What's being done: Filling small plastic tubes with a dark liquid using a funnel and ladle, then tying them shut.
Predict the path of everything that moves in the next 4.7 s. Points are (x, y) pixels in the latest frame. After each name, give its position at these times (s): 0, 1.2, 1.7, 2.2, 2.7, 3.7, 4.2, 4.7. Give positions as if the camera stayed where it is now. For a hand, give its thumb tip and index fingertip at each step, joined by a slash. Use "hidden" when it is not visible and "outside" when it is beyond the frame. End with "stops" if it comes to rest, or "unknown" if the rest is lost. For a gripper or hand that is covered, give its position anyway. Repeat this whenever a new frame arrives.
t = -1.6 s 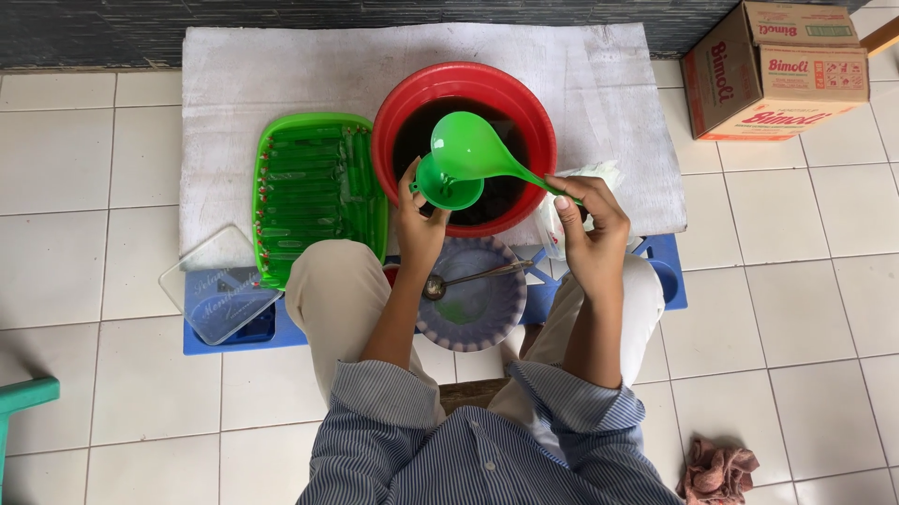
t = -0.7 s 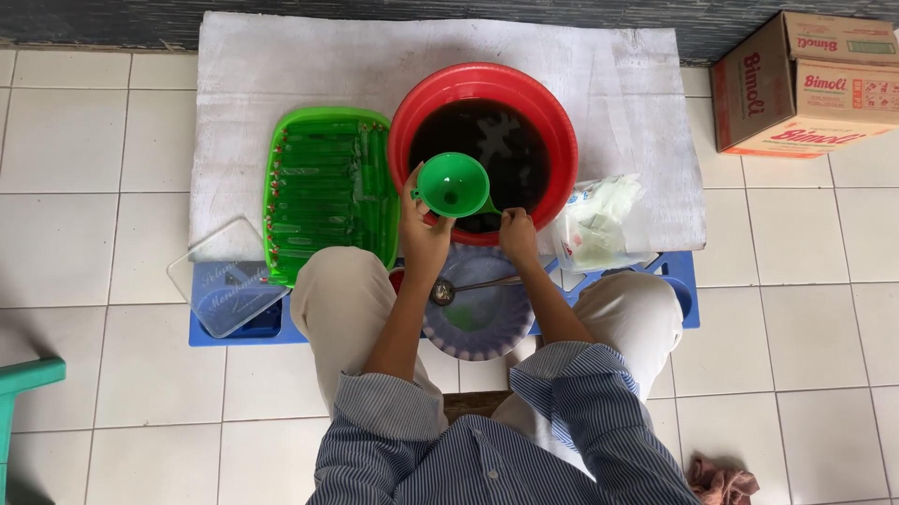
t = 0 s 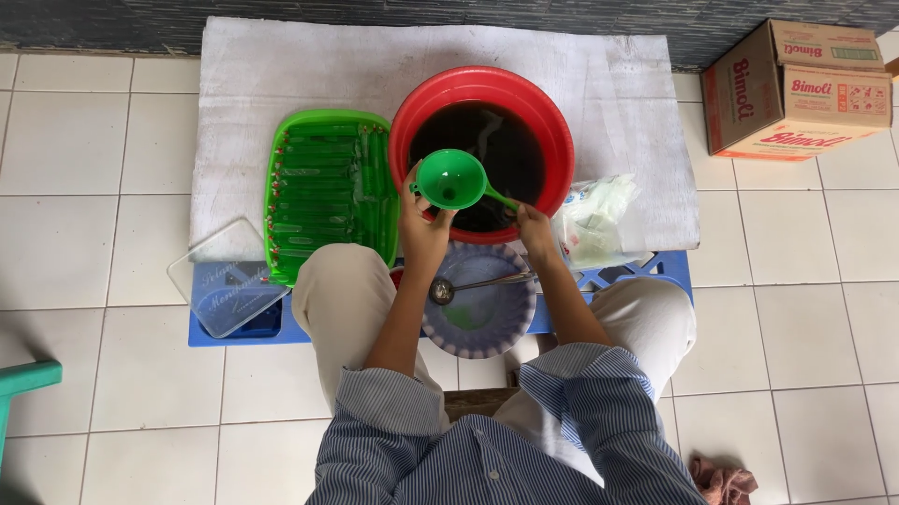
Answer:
green plastic ladle: (494, 195) (504, 164) (505, 149) (515, 197) (487, 213) (502, 144) (505, 161) (499, 166)
green plastic funnel: (451, 180) (466, 190) (462, 186) (461, 185) (461, 183) (466, 186) (463, 191) (463, 193)
left hand: (455, 203)/(419, 166) (470, 209)/(439, 169) stops
right hand: (518, 204)/(511, 203) (587, 211)/(564, 190) (583, 211)/(563, 188) (542, 222)/(540, 218) (512, 221)/(499, 216) (590, 190)/(564, 174) (599, 203)/(572, 191) (593, 212)/(564, 199)

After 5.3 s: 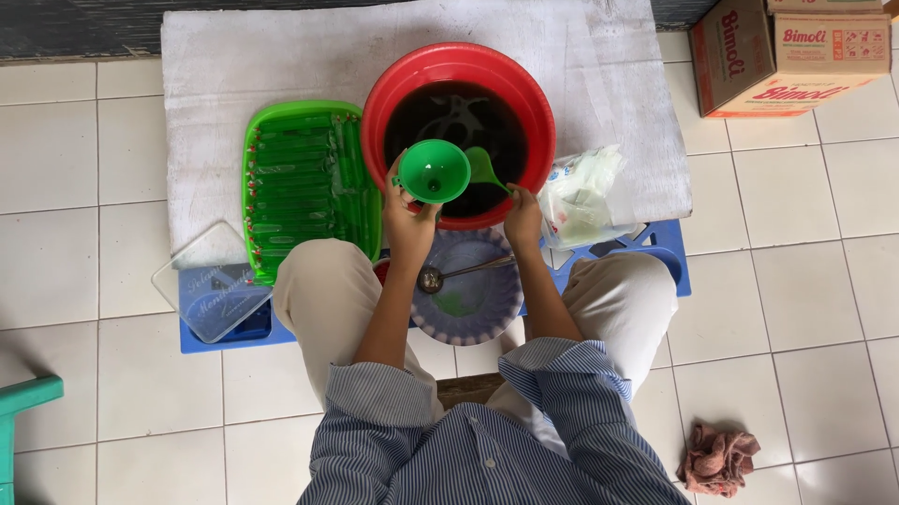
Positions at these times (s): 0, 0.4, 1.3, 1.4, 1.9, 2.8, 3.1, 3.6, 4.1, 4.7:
green plastic ladle: (482, 168) (457, 205) (490, 118) (492, 121) (474, 155) (461, 202) (472, 195) (469, 118) (472, 126) (461, 210)
right hand: (518, 192)/(509, 185) (494, 210)/(480, 206) (564, 166)/(543, 153) (575, 168)/(552, 155) (579, 193)/(546, 185) (499, 204)/(490, 204) (494, 203)/(480, 197) (540, 172)/(522, 157) (570, 182)/(545, 171) (488, 214)/(483, 209)

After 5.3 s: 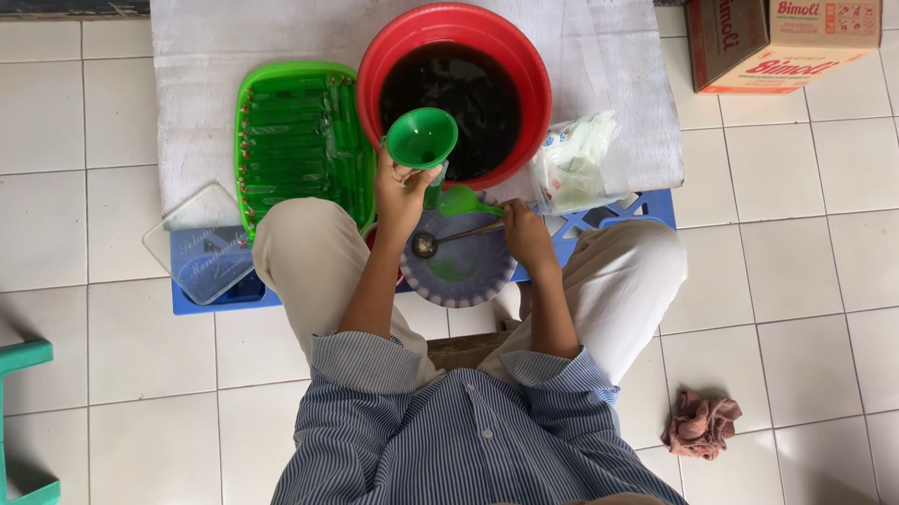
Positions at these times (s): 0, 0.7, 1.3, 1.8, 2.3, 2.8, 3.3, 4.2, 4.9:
green plastic ladle: (462, 202) (462, 254) stops
green plastic funnel: (421, 139) (464, 180) (476, 220) (432, 246) stops
clear plastic tube bag: (433, 192) (448, 213) (440, 210) (445, 211) (451, 229) (456, 232) (479, 250) (455, 223) (449, 219)
left hand: (435, 167)/(403, 128) (457, 201)/(450, 168) (447, 198)/(436, 164) (461, 193)/(453, 175) (473, 201)/(466, 178) (472, 219)/(474, 209) (492, 224)/(493, 210) (456, 195)/(452, 198) (448, 179)/(452, 184)
right hand: (509, 205)/(500, 209) (477, 203)/(474, 196) (481, 225)/(488, 216) (452, 203)/(445, 184) (459, 209)/(460, 211) (468, 197)/(460, 196) (478, 211)/(470, 213) (451, 216)/(444, 222) (446, 222)/(440, 222)

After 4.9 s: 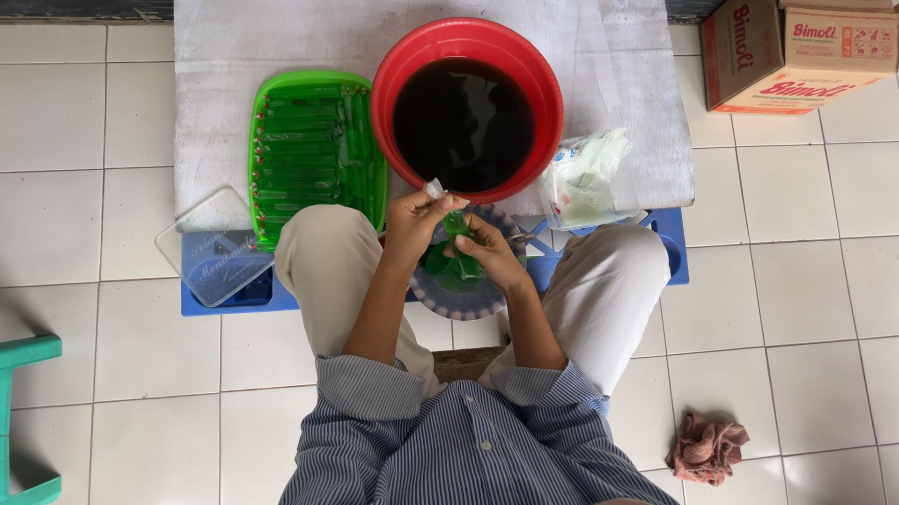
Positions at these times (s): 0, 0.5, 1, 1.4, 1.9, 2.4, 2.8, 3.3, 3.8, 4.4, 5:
clear plastic tube bag: (458, 234) (468, 247) (463, 241) (465, 243) (456, 244) (383, 217) (336, 211) (328, 202) (350, 213) (456, 216) (477, 206)
left hand: (458, 195)/(461, 200) (465, 200)/(473, 210) (458, 202)/(462, 208) (453, 194)/(465, 201) (449, 198)/(455, 213) (403, 208)/(393, 226) (344, 195)/(345, 207) (331, 193)/(338, 201) (363, 206)/(358, 216) (489, 174)/(492, 174) (468, 153)/(478, 163)
right hand: (454, 237)/(448, 236) (472, 219)/(444, 236) (472, 217)/(446, 219) (475, 216)/(450, 225) (458, 227)/(435, 233) (404, 249)/(406, 244) (390, 252)/(390, 248) (378, 247)/(385, 253) (406, 247)/(412, 245) (498, 166)/(499, 161) (503, 159)/(493, 168)

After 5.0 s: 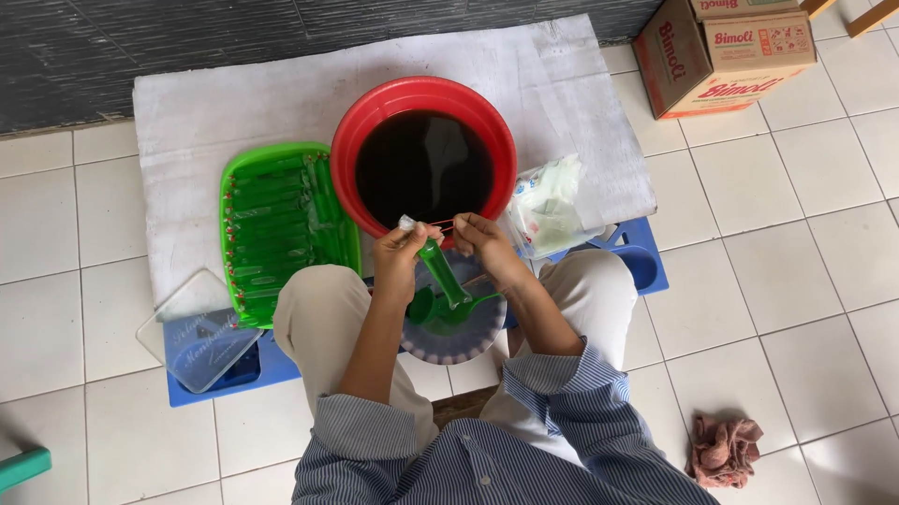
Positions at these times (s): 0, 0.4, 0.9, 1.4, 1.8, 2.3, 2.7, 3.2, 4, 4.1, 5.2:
clear plastic tube bag: (440, 269) (414, 283) (447, 256) (437, 236) (420, 227) (445, 277) (448, 253) (421, 227) (415, 246) (408, 261) (430, 249)
red rubber band: (442, 224) (433, 233) hidden hidden hidden (437, 240) hidden hidden (417, 240) (411, 242) hidden
left hand: (422, 222)/(435, 228) (419, 219)/(428, 220) (401, 221)/(415, 217) (429, 228)/(434, 225) (438, 244)/(443, 242) (420, 236)/(427, 241) (412, 256)/(422, 255) (432, 232)/(431, 237) (423, 224)/(420, 225) (407, 220)/(413, 221) (438, 239)/(435, 244)
right hand: (458, 220)/(450, 230) (452, 236)/(457, 245) (418, 264)/(411, 284) (458, 233)/(456, 255) (436, 252)/(432, 269) (459, 228)/(459, 251) (419, 270)/(415, 297) (427, 259)/(416, 273) (425, 241)/(428, 268) (418, 248)/(431, 278) (432, 258)/(433, 254)

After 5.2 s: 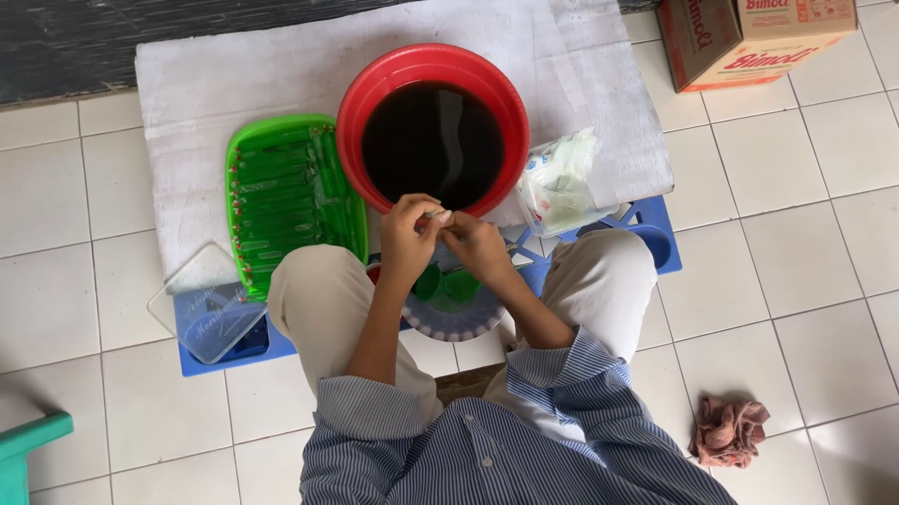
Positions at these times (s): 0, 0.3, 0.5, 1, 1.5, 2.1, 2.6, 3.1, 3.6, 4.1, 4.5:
clear plastic tube bag: (437, 222) (432, 228) (429, 246) (431, 250) (441, 241) (443, 226) (433, 244) (443, 233) (439, 217) (436, 226) (436, 228)
left hand: (445, 211)/(443, 216) (438, 240)/(441, 236) (440, 250)/(438, 242) (441, 251)/(441, 244) (451, 236)/(443, 237) (452, 224)/(442, 222) (425, 209)/(426, 219) (433, 209)/(433, 215) (431, 210)/(436, 206) (438, 215)/(430, 210) (438, 213)/(436, 204)
right hand: (439, 231)/(441, 227) (444, 242)/(449, 238) (446, 246)/(450, 243) (449, 247)/(454, 251) (443, 236)/(450, 246) (443, 225)/(444, 212) (427, 227)/(434, 236) (456, 205)/(469, 228) (455, 210)/(441, 201) (451, 221)/(452, 216) (449, 225)/(449, 209)

